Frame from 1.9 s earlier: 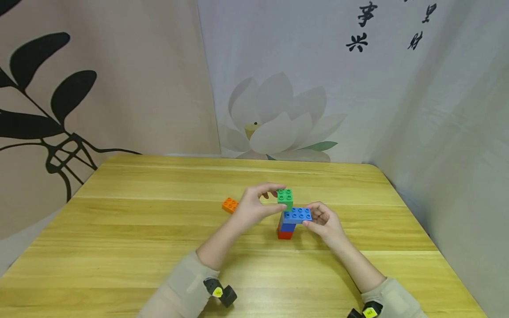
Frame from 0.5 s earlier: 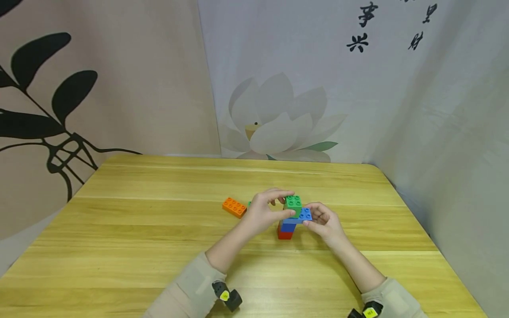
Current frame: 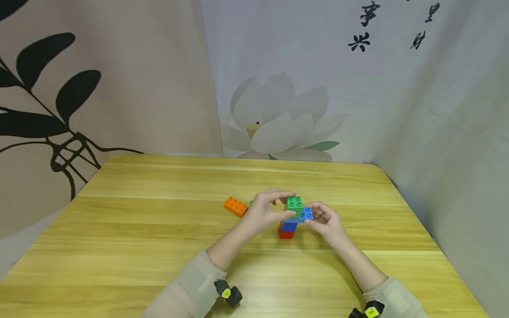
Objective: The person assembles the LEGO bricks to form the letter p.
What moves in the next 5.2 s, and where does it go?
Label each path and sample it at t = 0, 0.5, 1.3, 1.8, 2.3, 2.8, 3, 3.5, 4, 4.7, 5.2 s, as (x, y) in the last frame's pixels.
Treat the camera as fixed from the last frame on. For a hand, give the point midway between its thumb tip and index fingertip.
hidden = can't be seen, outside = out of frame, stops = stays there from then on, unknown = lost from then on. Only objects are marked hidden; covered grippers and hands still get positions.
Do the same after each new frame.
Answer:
green square brick: (251, 203) (251, 203) (251, 203) (251, 203) (251, 203) (251, 203) (251, 203) (256, 208) (256, 208) (258, 205) (261, 199)
left hand: (291, 204) (292, 205) (292, 204) (280, 200) (262, 199) (255, 199) (252, 201) (251, 204) (250, 206) (252, 201) (254, 196)

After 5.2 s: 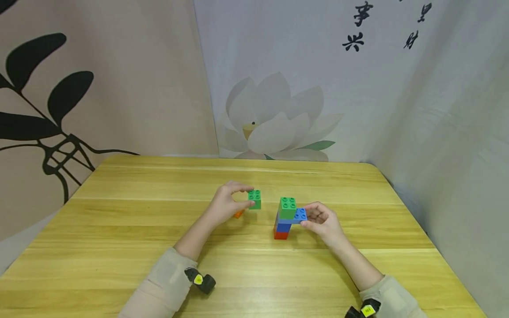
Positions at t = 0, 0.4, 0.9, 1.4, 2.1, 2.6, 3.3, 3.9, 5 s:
green square brick: (254, 200) (259, 195) (267, 191) (281, 189) (301, 192) (305, 199) (306, 205) stops
left hand: (250, 196) (254, 193) (264, 188) (278, 186) (299, 190) (304, 196) (305, 202) stops

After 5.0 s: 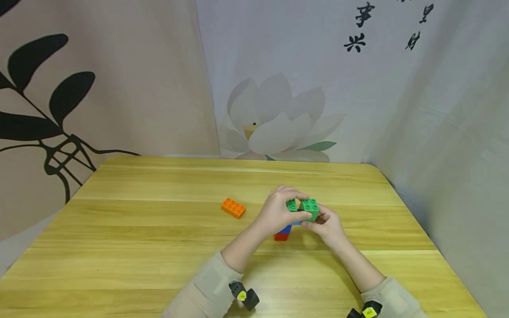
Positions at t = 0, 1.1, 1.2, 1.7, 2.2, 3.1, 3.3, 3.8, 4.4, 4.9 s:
left hand: (306, 207) (291, 193) (289, 192) (268, 191) (246, 193) (230, 197) (229, 199) (229, 203) stops

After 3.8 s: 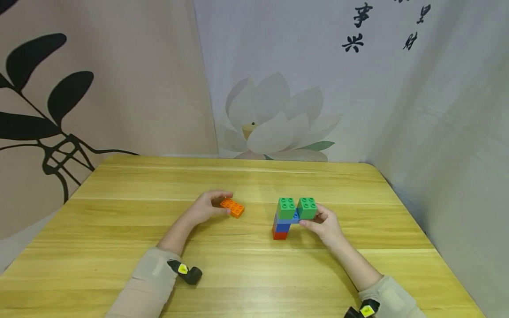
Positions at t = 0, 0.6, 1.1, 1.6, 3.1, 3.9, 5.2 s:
orange flat brick: (232, 208) (233, 208) (233, 207) (235, 200) (257, 191) (275, 191) (292, 196)
left hand: (228, 202) (228, 205) (227, 204) (230, 199) (251, 191) (270, 190) (287, 195)

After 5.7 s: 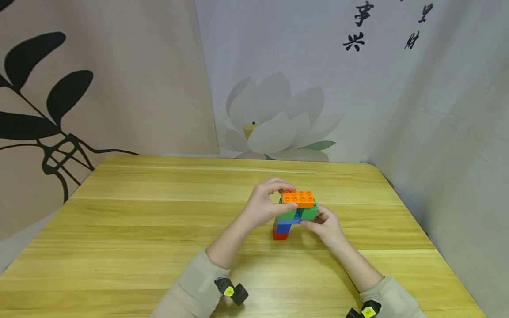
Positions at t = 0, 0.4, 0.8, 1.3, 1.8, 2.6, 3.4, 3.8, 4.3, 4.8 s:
green square brick: (287, 215) (287, 215) (287, 216) (287, 216) (287, 216) (286, 216) (286, 215) (286, 214) (280, 206) (275, 201)
green square brick: (309, 213) (309, 213) (309, 213) (309, 213) (309, 214) (309, 213) (309, 213) (308, 212) (302, 204) (294, 200)
orange flat brick: (297, 199) (296, 200) (296, 200) (296, 200) (297, 200) (296, 201) (296, 201) (296, 200) (288, 191) (281, 187)
left hand: (293, 198) (292, 198) (291, 200) (291, 201) (291, 201) (288, 198) (279, 203) (279, 201) (272, 191) (266, 187)

